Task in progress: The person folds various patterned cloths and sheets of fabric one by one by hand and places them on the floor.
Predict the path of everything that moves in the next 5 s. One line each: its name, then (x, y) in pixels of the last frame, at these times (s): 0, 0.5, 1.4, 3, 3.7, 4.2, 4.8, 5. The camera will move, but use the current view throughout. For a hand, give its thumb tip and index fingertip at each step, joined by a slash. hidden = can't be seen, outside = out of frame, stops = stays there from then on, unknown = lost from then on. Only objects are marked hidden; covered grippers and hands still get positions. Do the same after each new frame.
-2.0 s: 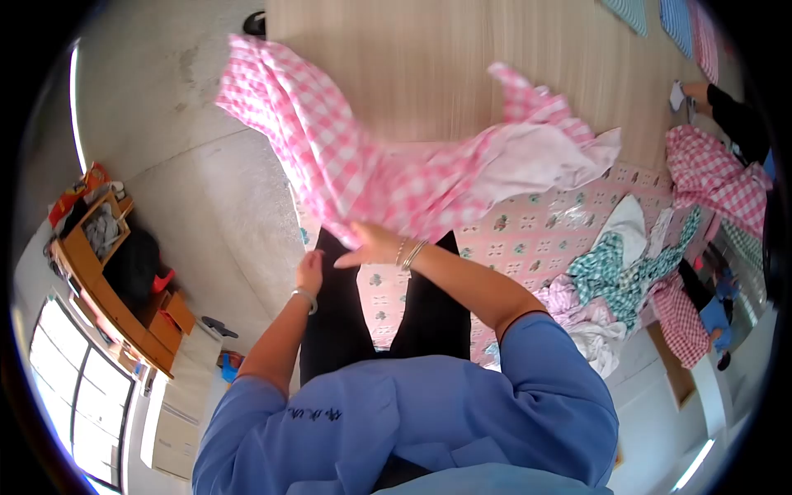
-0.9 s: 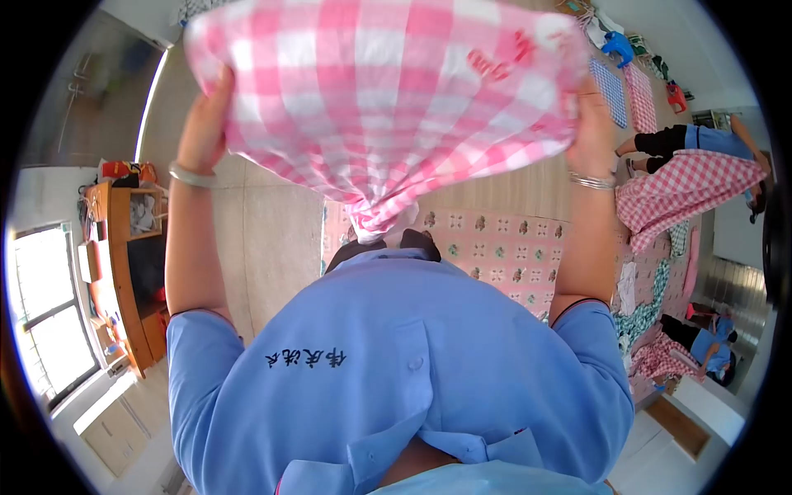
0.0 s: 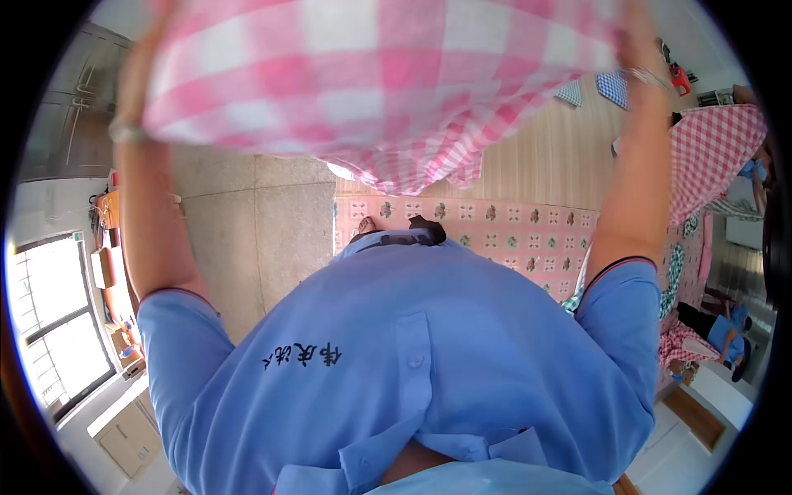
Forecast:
pink and white checked sheet: (390, 80) (394, 78) (405, 113) (434, 109) (430, 138) (430, 130) outside (451, 69)
left hand: (156, 13)/(184, 9) outside unknown
right hand: outside (630, 4)/outside unknown

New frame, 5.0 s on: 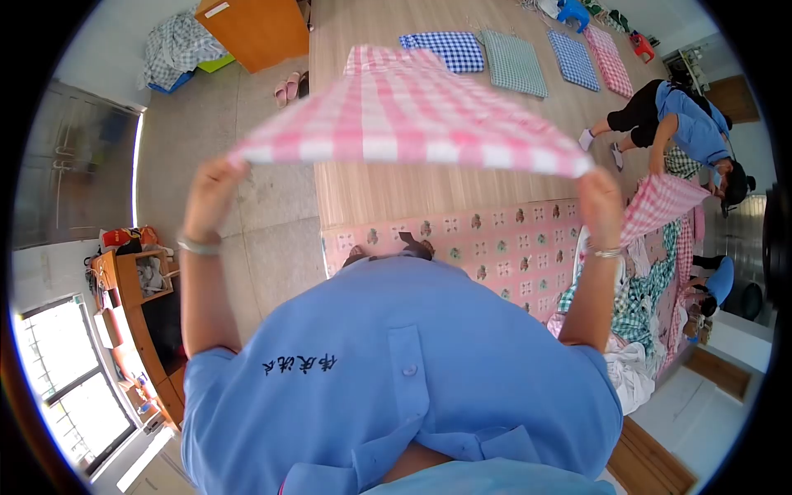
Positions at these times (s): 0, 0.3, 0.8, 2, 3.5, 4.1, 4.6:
pink and white checked sheet: (406, 118) (412, 161) (316, 195) (400, 206) (401, 162) (393, 187) (391, 178)
left hand: (242, 165)/(252, 161) (287, 208)/(295, 203) (179, 78)/(188, 74) (248, 215)/(249, 205) (331, 245)/(337, 237) (340, 210)/(339, 212) (349, 194)/(341, 194)
right hand: (586, 179)/(583, 172) (528, 216)/(523, 215) (463, 302)/(441, 298) (614, 229)/(622, 211) (498, 256)/(493, 247) (464, 208)/(466, 207) (440, 203)/(447, 200)

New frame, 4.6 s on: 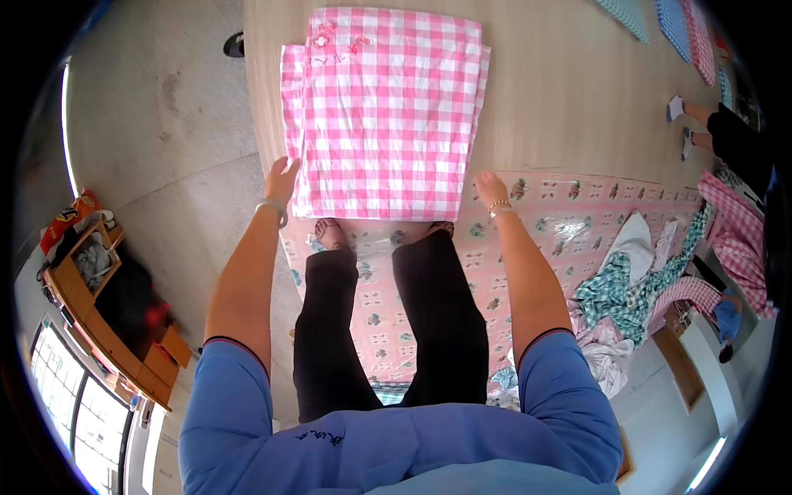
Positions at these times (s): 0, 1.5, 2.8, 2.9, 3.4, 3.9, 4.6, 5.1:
pink and white checked sheet: (386, 118) (405, 335) (684, 140) (695, 125) (721, 102) hidden hidden hidden
left hand: (297, 157)/(283, 152) (310, 361)/(303, 364) unknown
right hand: (475, 175)/(485, 166) (499, 368)/(493, 369) (731, 240)/(719, 241) (739, 229)/(727, 230) (756, 183)/(749, 184) unknown

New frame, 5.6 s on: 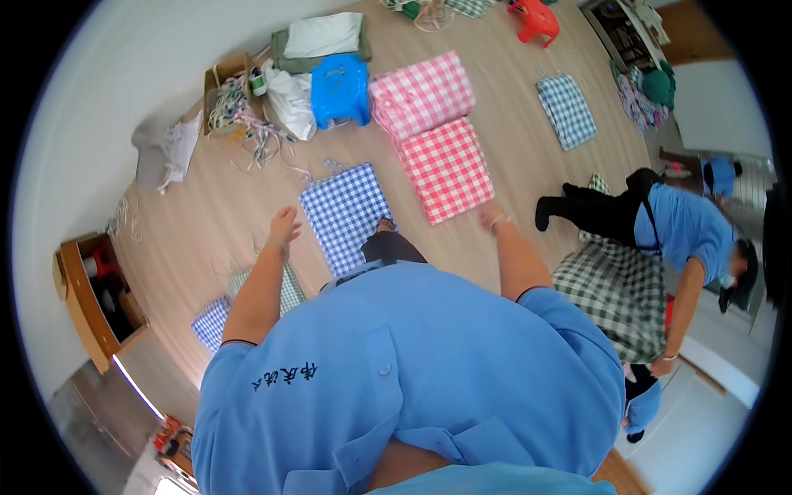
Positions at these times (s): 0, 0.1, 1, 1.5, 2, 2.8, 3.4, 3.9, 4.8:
green and white checked sheet: (447, 439) (447, 439) (447, 439) (447, 439) (447, 439) (447, 439) (447, 439) (447, 439) (452, 461)
left hand: (295, 208)/(293, 207) (271, 241)/(272, 240) (312, 431)/(314, 427) (320, 451)/(323, 445) (333, 458)/(334, 454) (366, 484)/(366, 481) (395, 487)/(393, 484) (405, 483)/(405, 481) (409, 482)/(410, 479)
right hand: (479, 208)/(478, 212) (451, 241)/(456, 247) (245, 340)/(248, 333) (208, 393)/(209, 391) outside outside outside (434, 487)/(435, 485) (432, 480)/(432, 478)

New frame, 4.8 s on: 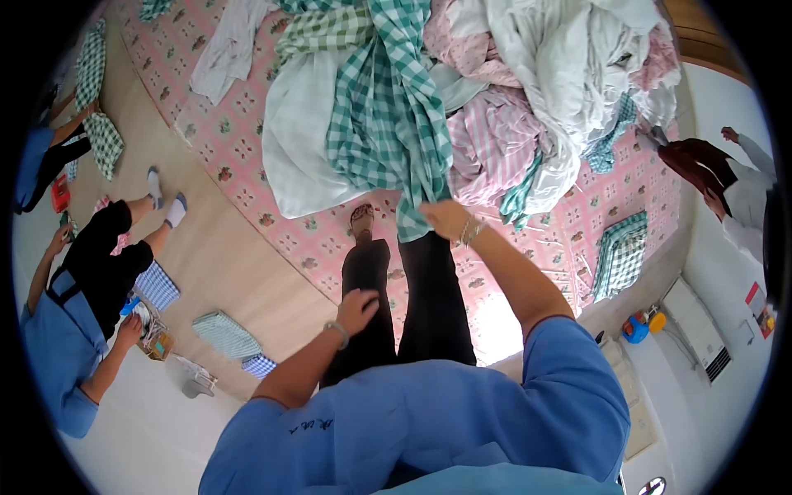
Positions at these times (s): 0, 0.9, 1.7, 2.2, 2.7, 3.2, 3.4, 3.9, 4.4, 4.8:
green and white checked sheet: (390, 124) (438, 405) (395, 440) (353, 458) outside (375, 492) (379, 489) (390, 480) (460, 427) (459, 423)
left hand: (377, 306)/(377, 295) (448, 446)/(459, 430) outside outside outside outside unknown
right hand: (428, 216)/(426, 212) outside/(456, 494) (427, 441)/(414, 439) (387, 441)/(383, 434) unknown

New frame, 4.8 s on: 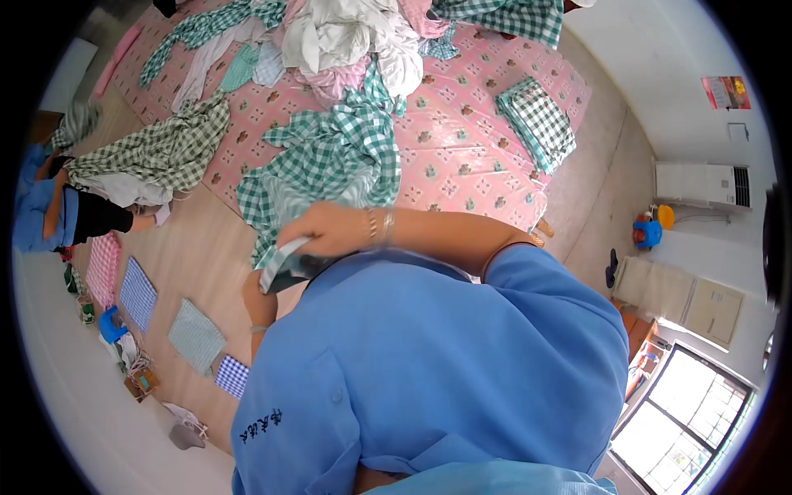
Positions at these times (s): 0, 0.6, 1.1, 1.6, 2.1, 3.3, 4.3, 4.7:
green and white checked sheet: (324, 173) (329, 175) (288, 213) (255, 223) (253, 223) (357, 203) (268, 223) (239, 271)
left hand: (267, 283)/(264, 271) (292, 261)/(291, 251) (313, 256)/(315, 249) (283, 250)/(282, 242) (290, 265)/(290, 255) (274, 327)/(275, 319) (260, 246)/(269, 256) (255, 252)/(257, 244)
right hand: (299, 249)/(286, 244) (315, 254)/(292, 244) (381, 220)/(361, 213) (359, 224)/(348, 214) (264, 264)/(255, 264) (583, 30)/outside (291, 274)/(280, 268) (242, 251)/(242, 249)

